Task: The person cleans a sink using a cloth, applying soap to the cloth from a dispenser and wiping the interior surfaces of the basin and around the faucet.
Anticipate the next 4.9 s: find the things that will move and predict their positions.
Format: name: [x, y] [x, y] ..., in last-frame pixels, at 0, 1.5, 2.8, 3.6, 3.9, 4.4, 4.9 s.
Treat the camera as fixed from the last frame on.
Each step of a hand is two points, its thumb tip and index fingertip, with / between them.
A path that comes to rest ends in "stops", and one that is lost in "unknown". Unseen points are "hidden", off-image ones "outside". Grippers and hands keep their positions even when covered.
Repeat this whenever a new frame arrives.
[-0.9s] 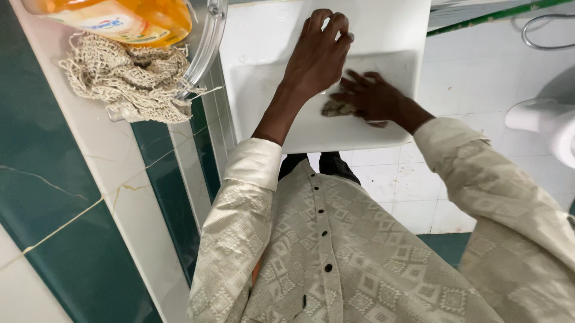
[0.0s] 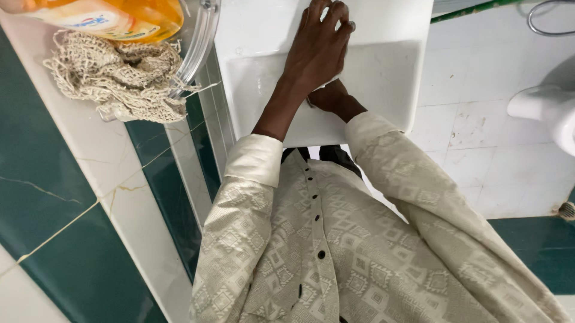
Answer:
gray cleaning cloth: [313, 101] hidden [315, 99] [342, 101] [328, 120] [357, 114] [351, 104]
left hand: [343, 42]/[348, 31] [341, 40]/[344, 27] [329, 54]/[341, 41] [328, 54]/[339, 40] [328, 55]/[341, 40] [328, 53]/[344, 34] [361, 104]/[360, 72]
right hand: [307, 103]/[294, 92] [302, 95]/[303, 81] [305, 96]/[304, 84] [330, 108]/[336, 92] [320, 120]/[323, 103] [355, 109]/[351, 88] [357, 87]/[345, 71]

